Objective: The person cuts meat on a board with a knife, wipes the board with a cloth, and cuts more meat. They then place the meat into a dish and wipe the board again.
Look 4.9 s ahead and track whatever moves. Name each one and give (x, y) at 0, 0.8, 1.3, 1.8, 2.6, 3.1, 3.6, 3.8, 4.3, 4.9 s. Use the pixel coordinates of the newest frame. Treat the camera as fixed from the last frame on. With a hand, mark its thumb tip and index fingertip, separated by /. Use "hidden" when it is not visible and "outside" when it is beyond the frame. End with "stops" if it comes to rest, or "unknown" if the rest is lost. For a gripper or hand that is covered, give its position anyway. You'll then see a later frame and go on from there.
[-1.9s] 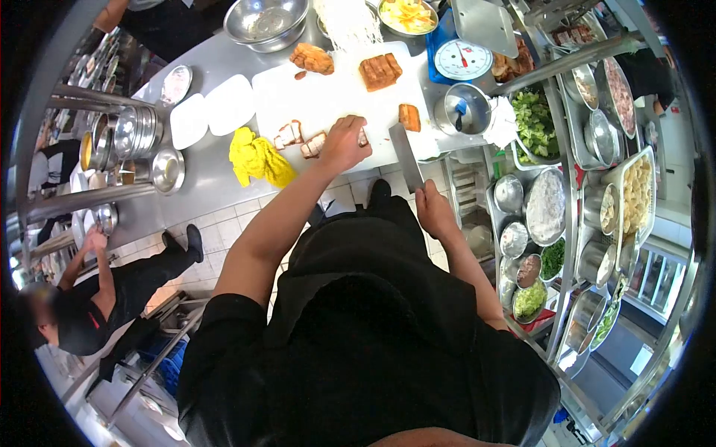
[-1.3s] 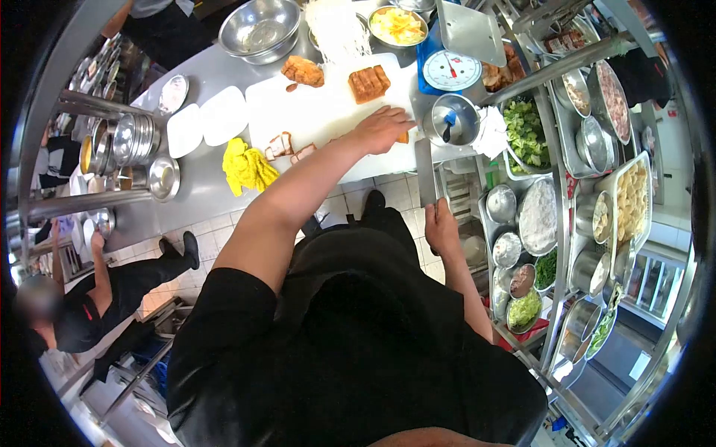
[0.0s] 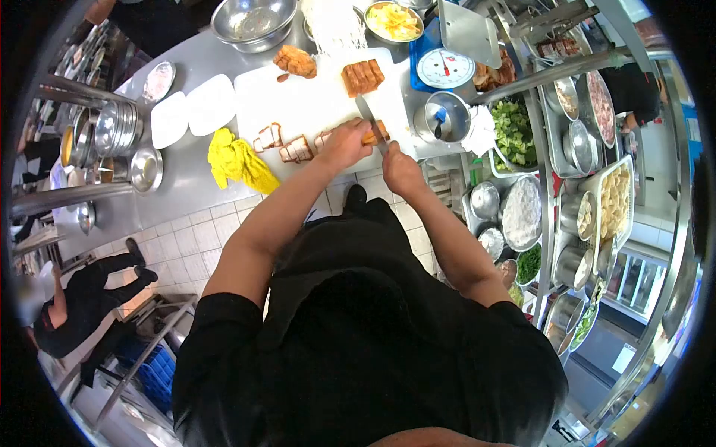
kitchen knife: (371, 121) (369, 127) (402, 128) (383, 123) (380, 124) (402, 102) (399, 107) stops
roast pork portion: (375, 133) (374, 134) (375, 134) (377, 137) (378, 138) (384, 132) (371, 137) (373, 136) (328, 138) (329, 142)
left hand: (369, 146)/(368, 127) (365, 149)/(362, 135) (371, 143)/(370, 123) (379, 142)/(376, 125) (380, 141)/(377, 127) (391, 141)/(385, 110) (361, 148)/(355, 125) (362, 146)/(359, 127) (319, 149)/(311, 132) (320, 156)/(315, 135)
right hand: (387, 154)/(393, 151) (381, 157)/(388, 151) (412, 158)/(418, 153) (398, 153)/(406, 150) (394, 159)/(400, 156) (405, 141)/(412, 124) (382, 146)/(377, 118) (381, 144)/(373, 119) (339, 144)/(328, 122) (337, 153)/(330, 125)

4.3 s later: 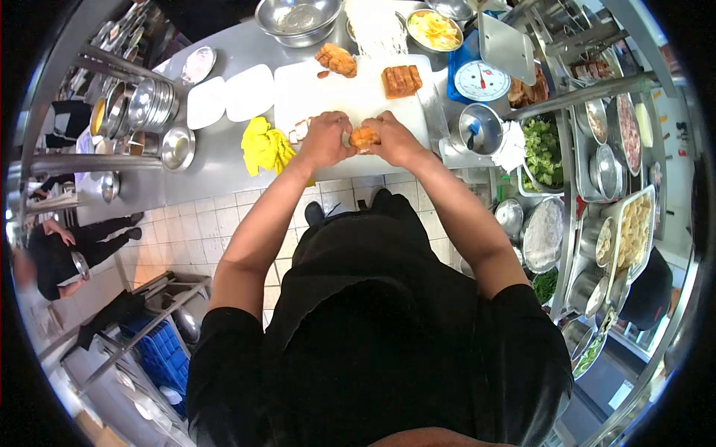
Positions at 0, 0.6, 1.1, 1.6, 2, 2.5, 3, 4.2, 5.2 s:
roast pork portion: (364, 137) (364, 142) (326, 128) (329, 147) (332, 146) (331, 148) (303, 128) (244, 90) (249, 94)
left hand: (354, 147)/(347, 129) (353, 154)/(350, 133) (315, 140)/(315, 117) (318, 159)/(312, 131) (316, 151)/(308, 146) (323, 154)/(318, 148) (294, 134)/(287, 128) (242, 105)/(234, 76) (242, 121)/(235, 108)
right hand: (374, 145)/(365, 122) (371, 153)/(366, 125) (335, 140)/(329, 112) (334, 159)/(329, 126) (336, 137)/(346, 125) (336, 145)/(338, 136) (308, 125)/(311, 116) (251, 99)/(240, 71) (394, 136)/(402, 118)

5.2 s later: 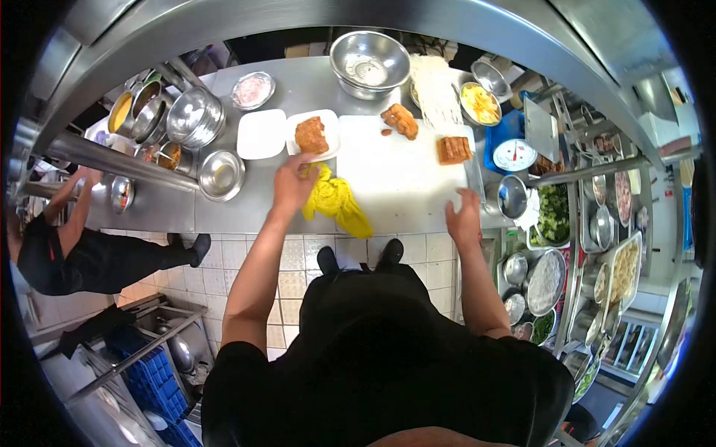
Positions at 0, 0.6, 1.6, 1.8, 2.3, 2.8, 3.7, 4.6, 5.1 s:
kitchen knife: (474, 177) (478, 201) (447, 200) (437, 197) (424, 189) (424, 193) (436, 184) (430, 204) (450, 185)
scored roast pork block: (453, 150) (452, 149) (422, 195) (427, 192) (426, 193) (426, 192) (428, 190) (441, 185) (441, 185)
left hand: (316, 165)/(308, 150) (451, 164)/(437, 136) (421, 207)/(419, 178) (420, 211)/(416, 182) (420, 210)/(416, 181) (418, 210)/(415, 181) (427, 209)/(424, 183) (391, 210)/(398, 178) (440, 200)/(439, 176)
right hand: (450, 201)/(459, 186) (473, 235)/(483, 229) (458, 235)/(459, 228) (449, 228)/(452, 224) (436, 223)/(438, 214) (432, 222)/(437, 220) (447, 216)/(451, 215) (440, 235)/(446, 233) (458, 217)/(463, 217)

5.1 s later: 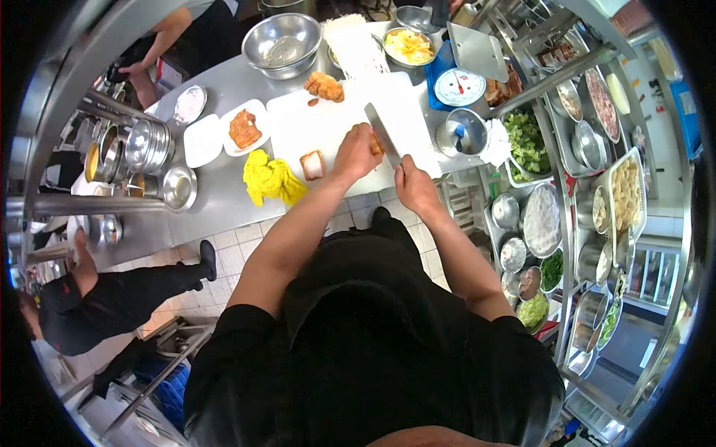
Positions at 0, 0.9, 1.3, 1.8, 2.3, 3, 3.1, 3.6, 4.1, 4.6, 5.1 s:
kitchen knife: (383, 134) (371, 133) (427, 185) (437, 186) (414, 175) (356, 160) (354, 155) (317, 149) (324, 153) (332, 170) (332, 147)
pork belly slice: (312, 165) (312, 165) (312, 165) (312, 165) (312, 165) (334, 178) (335, 177) (332, 168) stops
pork belly slice: hidden (367, 148) (371, 140) (376, 131) (380, 122) stops
left hand: (379, 153)/(369, 129) (374, 158)/(360, 136) (399, 147)/(395, 110) (386, 151)/(382, 125) (361, 125)/(344, 99) (323, 187)/(326, 158) (330, 190)/(332, 162) (333, 180)/(326, 162) (331, 180)/(326, 161) (327, 182)/(321, 165) (331, 179)/(321, 159)
right hand: (398, 166)/(405, 164) (386, 160)/(390, 159) (435, 215)/(441, 215) (444, 217)/(449, 219) (425, 202)/(429, 203) (375, 186)/(381, 185) (370, 180)/(378, 181) (342, 175)/(344, 165) (346, 179)/(351, 174) (357, 192)/(361, 186) (352, 173)/(360, 169)

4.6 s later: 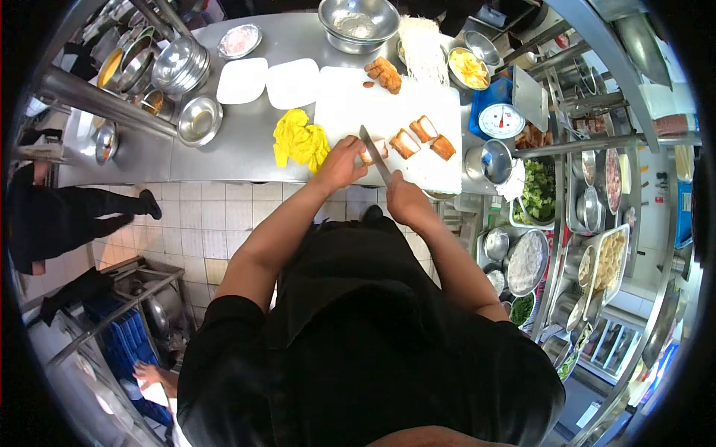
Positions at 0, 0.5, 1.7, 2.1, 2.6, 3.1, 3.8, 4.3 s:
kitchen knife: (375, 154) (383, 133) (437, 180) (440, 161) (406, 140) (408, 139) (412, 139) (416, 159)
pork belly slice: (373, 152) (372, 150) (366, 157) (359, 153) (351, 148) stops
pork belly slice: (405, 143) (405, 143) (405, 143) (403, 149) (397, 152) stops
left hand: (363, 165)/(363, 146) (369, 162)/(367, 140) (375, 160)/(386, 138) (396, 155)/(406, 134) (393, 163)/(396, 147) (393, 161)/(395, 144) (392, 164)/(395, 143) (405, 165)/(404, 148)
right hand: (392, 183)/(397, 179) (394, 164)/(401, 163) (446, 208)/(450, 207) (444, 187)/(448, 189) (415, 176)/(420, 173) (416, 174)/(421, 171) (419, 172)/(425, 171) (427, 189)/(432, 186)

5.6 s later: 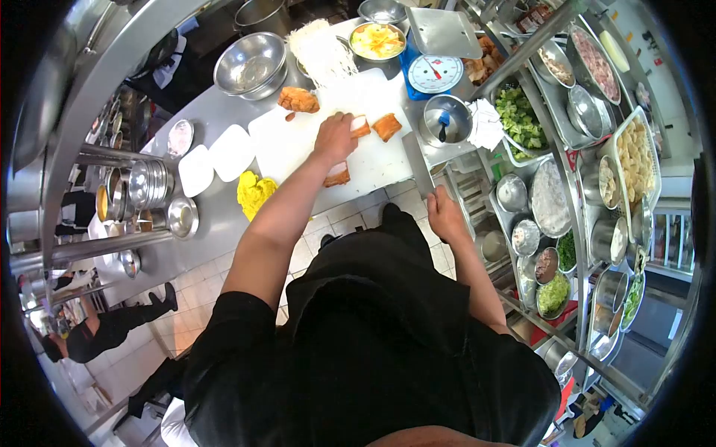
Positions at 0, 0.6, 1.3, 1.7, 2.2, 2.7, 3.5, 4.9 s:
kitchen knife: (418, 164) (356, 137) (357, 142) (360, 150) (368, 136) (371, 141) (422, 146) (381, 137)
pork belly slice: (358, 126) (363, 161) (360, 165) (364, 162) (371, 160) (368, 162) hidden hidden
left hand: (352, 137)/(353, 114) (364, 171)/(361, 152) (360, 172)/(357, 154) (362, 175)/(355, 159) (374, 166)/(370, 145) (373, 167)/(370, 149) (388, 140)/(384, 120) (379, 153)/(371, 138)
right hand: (430, 193)/(435, 192) (373, 166)/(380, 162) (376, 172)/(383, 165) (382, 183)/(385, 174) (385, 162)/(392, 160) (386, 169)/(393, 167) (435, 177)/(440, 175) (406, 157)/(411, 153)

